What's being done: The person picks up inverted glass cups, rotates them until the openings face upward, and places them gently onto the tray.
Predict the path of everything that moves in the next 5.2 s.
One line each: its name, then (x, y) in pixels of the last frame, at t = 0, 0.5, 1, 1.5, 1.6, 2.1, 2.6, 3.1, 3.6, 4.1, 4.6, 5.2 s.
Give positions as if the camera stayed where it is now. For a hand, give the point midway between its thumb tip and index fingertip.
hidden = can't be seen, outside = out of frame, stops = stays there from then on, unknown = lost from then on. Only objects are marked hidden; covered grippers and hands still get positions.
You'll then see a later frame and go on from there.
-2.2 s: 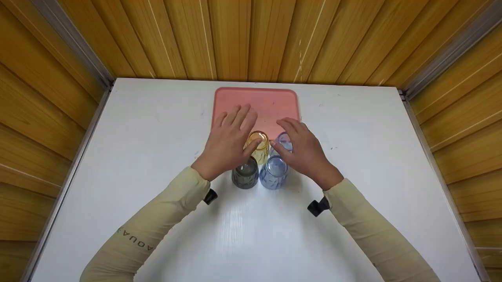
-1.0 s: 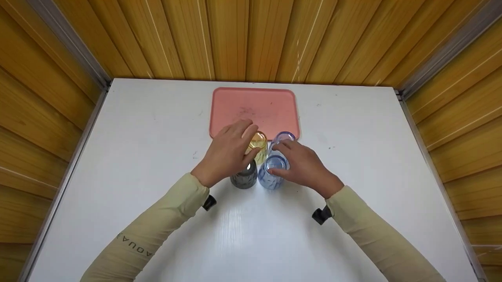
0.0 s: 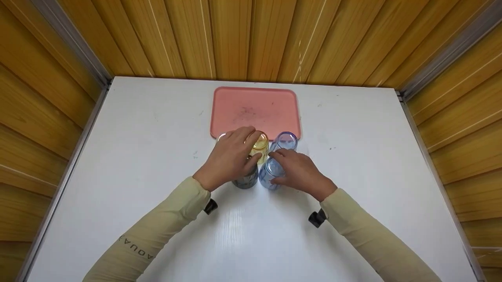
blue glass cup: (271, 173) (271, 174) (272, 173) (275, 172) (275, 172) (277, 170) (280, 167) (282, 164) stops
left hand: (265, 147) (266, 148) (267, 149) (269, 154) (270, 154) (271, 155) (272, 158) (277, 165) stops
right hand: (274, 171) (275, 171) (278, 171) (280, 169) (281, 168) (282, 167) (285, 164) (288, 160) stops

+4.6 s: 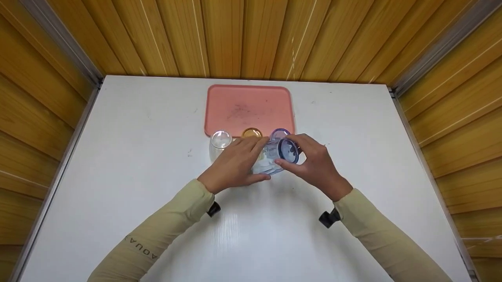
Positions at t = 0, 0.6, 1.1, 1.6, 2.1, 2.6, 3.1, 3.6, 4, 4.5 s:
right hand: (284, 153) (282, 154) (279, 157) (277, 160) (276, 163) (274, 167) (276, 163) stops

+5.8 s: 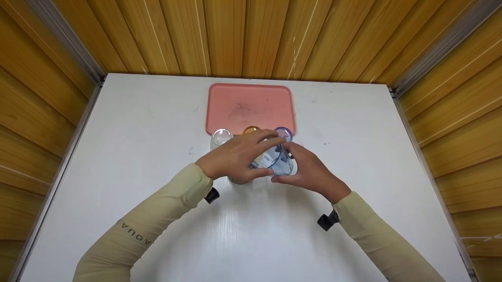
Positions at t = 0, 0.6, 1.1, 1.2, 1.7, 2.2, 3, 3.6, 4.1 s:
blue glass cup: (274, 157) (274, 154) (274, 151) (275, 151) (276, 149) (276, 148) (271, 143) (260, 137) (254, 129)
left hand: (284, 160) (285, 158) (285, 153) (284, 152) (282, 152) (283, 152) (278, 145) (269, 140) (262, 132)
right hand: (278, 165) (279, 163) (280, 160) (280, 159) (281, 157) (280, 156) (282, 155) (284, 155) (287, 154)

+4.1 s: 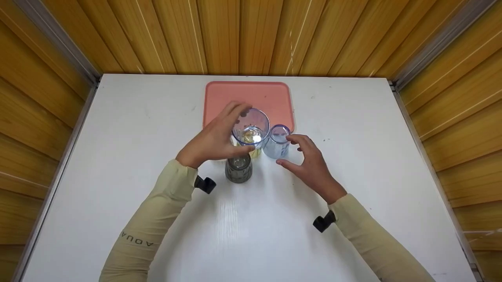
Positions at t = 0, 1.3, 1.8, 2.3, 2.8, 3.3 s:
blue glass cup: (251, 128) (241, 117) (238, 115) (236, 112) (235, 111) (233, 109)
left hand: (259, 131) (248, 119) (245, 116) (243, 115) (242, 112) (239, 111)
right hand: (286, 152) (288, 145) (285, 141) (283, 138) stops

